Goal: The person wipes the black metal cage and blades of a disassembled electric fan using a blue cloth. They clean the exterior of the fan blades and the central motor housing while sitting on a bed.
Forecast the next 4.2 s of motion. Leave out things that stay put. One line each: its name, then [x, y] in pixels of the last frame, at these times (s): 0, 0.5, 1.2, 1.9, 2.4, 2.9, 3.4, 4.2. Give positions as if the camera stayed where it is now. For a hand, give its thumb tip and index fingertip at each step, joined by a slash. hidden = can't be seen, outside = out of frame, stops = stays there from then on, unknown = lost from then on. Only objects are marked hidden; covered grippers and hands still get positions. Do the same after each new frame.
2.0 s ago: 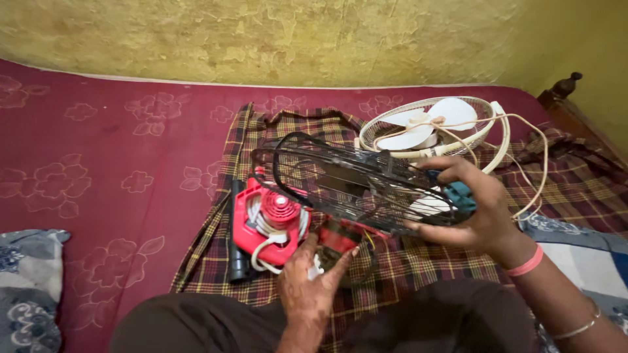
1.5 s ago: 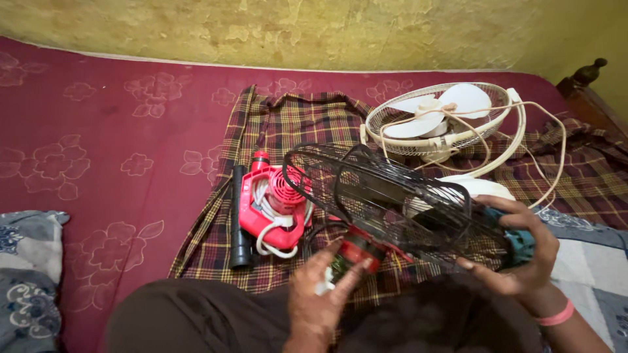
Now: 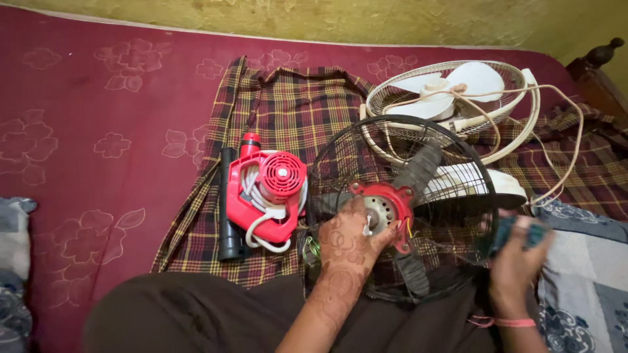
blue cloth: [516, 234] [375, 176] [406, 191] [406, 224] [371, 199] [355, 196] [387, 269] [379, 254]
left hand: [399, 227]/[365, 207] [387, 241]/[356, 199] [393, 248]/[357, 200] [392, 248]/[359, 202] [372, 251]/[352, 206] [371, 249]/[347, 217] [371, 250]/[347, 219] [360, 248]/[345, 217]
right hand: [519, 216]/[523, 217] [364, 178]/[376, 164] [416, 194]/[401, 171] [426, 251]/[411, 229] [379, 224]/[375, 189] [372, 199]/[362, 184] [409, 264]/[412, 254] [378, 273]/[382, 265]

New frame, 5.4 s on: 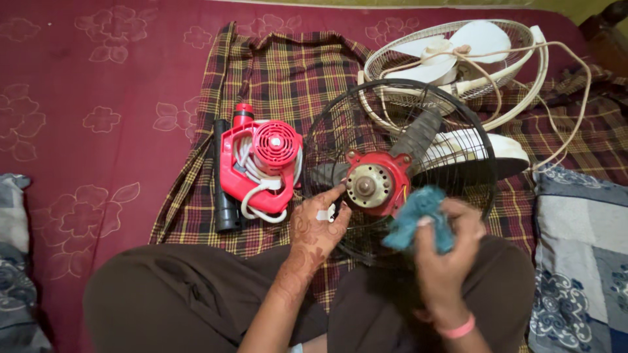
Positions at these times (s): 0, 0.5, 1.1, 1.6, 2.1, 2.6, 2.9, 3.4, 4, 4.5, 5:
blue cloth: [419, 220] [341, 169] [371, 167] [388, 173] [358, 170] [363, 143] [345, 167] [396, 166] [395, 147] [416, 148] [370, 152]
right hand: [424, 217]/[439, 206] [342, 157]/[352, 167] [369, 165]/[364, 159] [382, 182]/[387, 163] [351, 161]/[355, 161] [357, 150]/[351, 133] [345, 169]/[350, 162] [390, 186]/[394, 171] [403, 178]/[388, 150] [416, 145]/[404, 125] [379, 155]/[370, 145]

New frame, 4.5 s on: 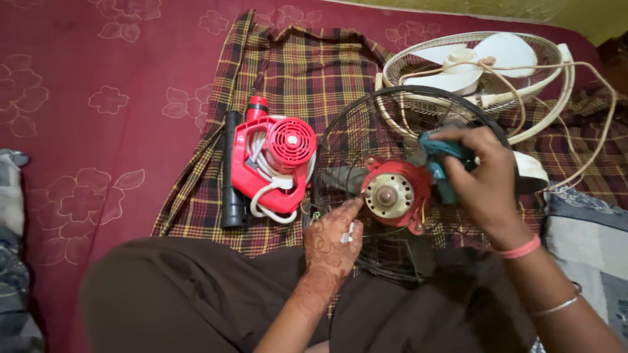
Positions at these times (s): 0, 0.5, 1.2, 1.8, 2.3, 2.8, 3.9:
blue cloth: [442, 162] [390, 161] [380, 153] [384, 205] [370, 185] [408, 159] [384, 192]
right hand: [442, 158]/[432, 137] [399, 164]/[391, 154] [375, 154]/[359, 145] [402, 222]/[389, 183] [370, 202]/[366, 176] [401, 157]/[402, 145] [390, 216]/[370, 186]

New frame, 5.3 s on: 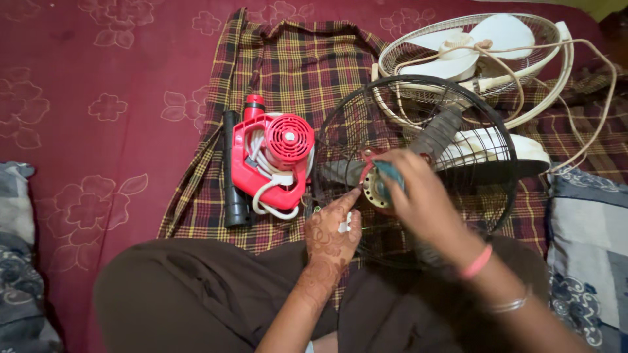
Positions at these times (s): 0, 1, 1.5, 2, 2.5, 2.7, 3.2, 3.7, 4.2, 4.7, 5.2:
blue cloth: [389, 178] [384, 185] [396, 189] [380, 171] [455, 137] [440, 149] [455, 187] [428, 195] [463, 209] [457, 158] [503, 179]
right hand: [388, 177]/[379, 159] [388, 181]/[386, 157] [396, 186]/[396, 165] [375, 169]/[374, 162] [478, 153]/[473, 111] [448, 163]/[450, 119] [473, 210]/[463, 178] [439, 229]/[429, 197] [457, 229]/[459, 199] [477, 188]/[464, 161] [511, 198]/[506, 173]

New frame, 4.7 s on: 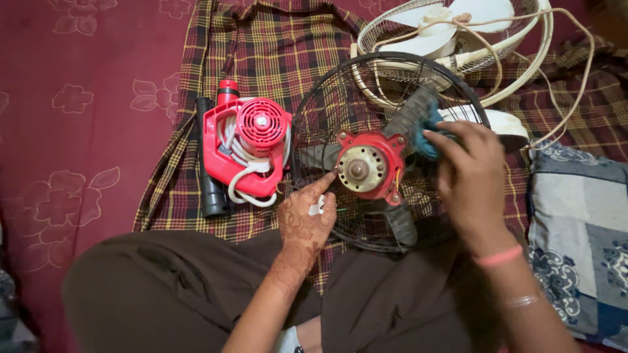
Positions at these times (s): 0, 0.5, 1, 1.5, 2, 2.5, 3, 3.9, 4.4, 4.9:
blue cloth: [428, 136] [472, 155] [452, 199] [466, 209] [480, 220] [472, 165] [409, 82] [449, 89] [432, 83] [412, 82]
right hand: [448, 165]/[434, 138] [481, 174]/[475, 149] [469, 217]/[457, 199] unknown

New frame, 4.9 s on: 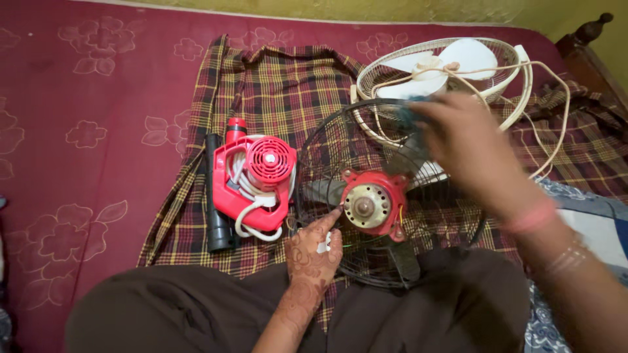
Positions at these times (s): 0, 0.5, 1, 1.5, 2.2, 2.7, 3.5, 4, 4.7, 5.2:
blue cloth: [415, 124] [398, 111] [389, 135] [317, 155] [300, 137] [309, 177] [315, 228] [318, 262] [333, 253] [355, 259]
left hand: [335, 232]/[338, 210] [336, 233]/[340, 210] [337, 234]/[341, 211] [338, 235]/[341, 212] [339, 237]/[342, 213] [337, 243]/[338, 219] [277, 268]/[285, 247] [286, 269]/[289, 252] [289, 275]/[291, 258] [290, 276]/[293, 257]
right hand: [422, 133]/[412, 112] [406, 126]/[401, 112] [398, 158]/[385, 147] [339, 166]/[329, 168] [318, 163]/[307, 161] [324, 175]/[309, 168] [304, 201]/[301, 196] [331, 291]/[319, 274] [336, 285]/[324, 261] [376, 294]/[356, 275]

